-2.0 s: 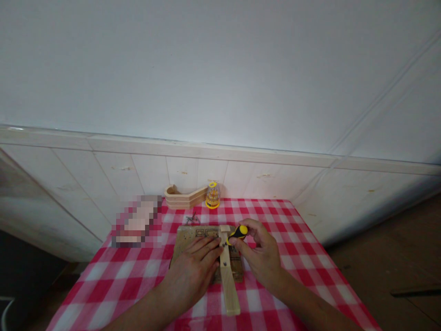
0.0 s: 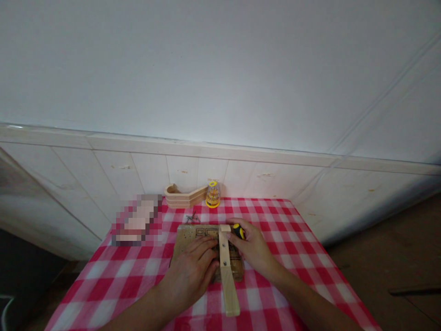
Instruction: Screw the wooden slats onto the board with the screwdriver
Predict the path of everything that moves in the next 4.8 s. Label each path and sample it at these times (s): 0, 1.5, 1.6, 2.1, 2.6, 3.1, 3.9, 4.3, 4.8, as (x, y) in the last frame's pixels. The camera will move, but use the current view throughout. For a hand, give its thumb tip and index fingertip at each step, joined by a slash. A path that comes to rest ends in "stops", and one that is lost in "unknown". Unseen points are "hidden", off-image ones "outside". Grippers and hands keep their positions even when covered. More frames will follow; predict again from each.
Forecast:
yellow and black screwdriver: (238, 232) (248, 230) (246, 230) (239, 230) (233, 233) (235, 232) (250, 224) (240, 234) (239, 232)
left hand: (215, 257)/(222, 256) (215, 258)/(225, 247) (214, 258)/(226, 247) (214, 259)/(225, 246) (215, 259)/(226, 247) (214, 259)/(226, 246) (214, 259)/(225, 247) (214, 259)/(224, 246) (213, 259)/(222, 250)
right hand: (226, 233)/(225, 224) (243, 219)/(239, 215) (243, 220)/(239, 215) (237, 229)/(235, 218) (236, 235)/(229, 217) (233, 232)/(234, 221) (247, 220)/(250, 208) (228, 233)/(225, 226) (227, 230)/(222, 229)

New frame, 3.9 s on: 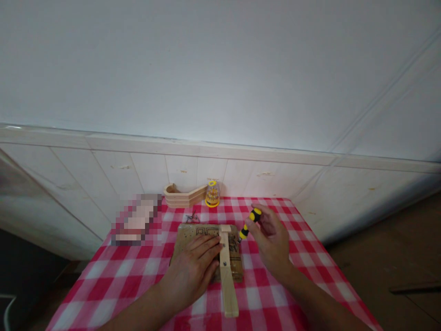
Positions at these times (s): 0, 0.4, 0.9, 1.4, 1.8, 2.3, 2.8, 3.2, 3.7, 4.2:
yellow and black screwdriver: (249, 223) (239, 233) (239, 231) (240, 232) (246, 224) (257, 231) (277, 218) (276, 226) (263, 230) (256, 250)
brown printed board: (207, 251) (207, 251) (207, 251) (207, 251) (207, 251) (209, 251) (208, 249) (208, 258) (205, 270) (199, 267)
hook-shaped wooden slat: (226, 269) (226, 270) (226, 270) (226, 270) (226, 270) (225, 264) (224, 257) (226, 255) (224, 247) (221, 243)
left hand: (214, 258)/(225, 246) (214, 258)/(224, 245) (213, 258)/(222, 249) (212, 258)/(221, 253) (213, 258)/(225, 243) (208, 249)/(218, 235) (208, 252)/(211, 229) (206, 259)/(207, 234) (201, 275)/(199, 245) (194, 261)/(189, 239)
right hand: (247, 219)/(249, 207) (228, 232)/(224, 226) (226, 229)/(222, 229) (226, 229)/(222, 228) (239, 224)/(234, 211) (246, 219)/(242, 209) (269, 192)/(265, 192) (269, 208)/(265, 206) (261, 222)/(265, 227) (252, 247)/(252, 250)

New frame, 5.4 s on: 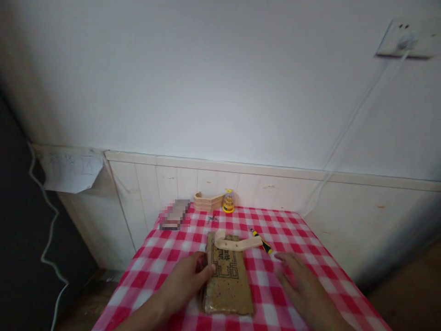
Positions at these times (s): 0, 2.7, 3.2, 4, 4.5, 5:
brown printed board: (227, 271) (228, 271) (228, 271) (246, 280) (256, 234) (245, 240)
hook-shaped wooden slat: (237, 245) (234, 245) (234, 245) (246, 247) (253, 219) (246, 220)
hook-shaped wooden slat: (209, 200) (262, 278) (268, 260) (248, 265) (254, 239) (246, 236)
left hand: (215, 262)/(212, 263) (256, 294)/(259, 278) (213, 259)/(211, 243) (229, 275)/(227, 243) (237, 245)/(231, 226) (231, 239)/(225, 229)

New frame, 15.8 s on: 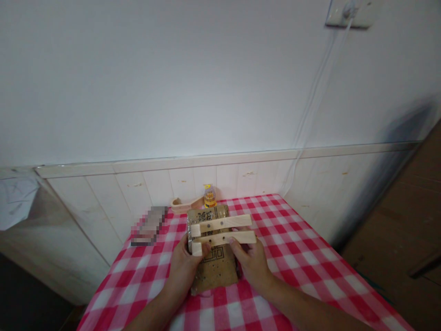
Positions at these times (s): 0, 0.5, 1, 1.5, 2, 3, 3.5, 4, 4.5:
brown printed board: (213, 250) (213, 250) (213, 250) (212, 250) (211, 248) (223, 272) (221, 267) stops
hook-shaped wooden slat: (222, 222) (221, 222) (222, 222) (222, 223) (220, 221) (240, 244) (241, 244) (240, 243) (239, 240)
hook-shaped wooden slat: (224, 238) (224, 238) (224, 238) (223, 238) (222, 237) (240, 263) (241, 263) (240, 262) (239, 258)
left hand: (212, 241)/(205, 231) (212, 241)/(205, 231) (212, 242)/(204, 232) (212, 241)/(205, 231) (210, 239)/(204, 230) (225, 260)/(224, 245) (227, 262)/(226, 244) (227, 263)/(225, 245) (222, 257)/(223, 242)
right hand: (230, 234)/(225, 229) (229, 234)/(225, 230) (230, 235)/(226, 229) (229, 235)/(227, 230) (226, 234)/(224, 229) (230, 208)/(234, 212) (192, 219)/(192, 212) unknown

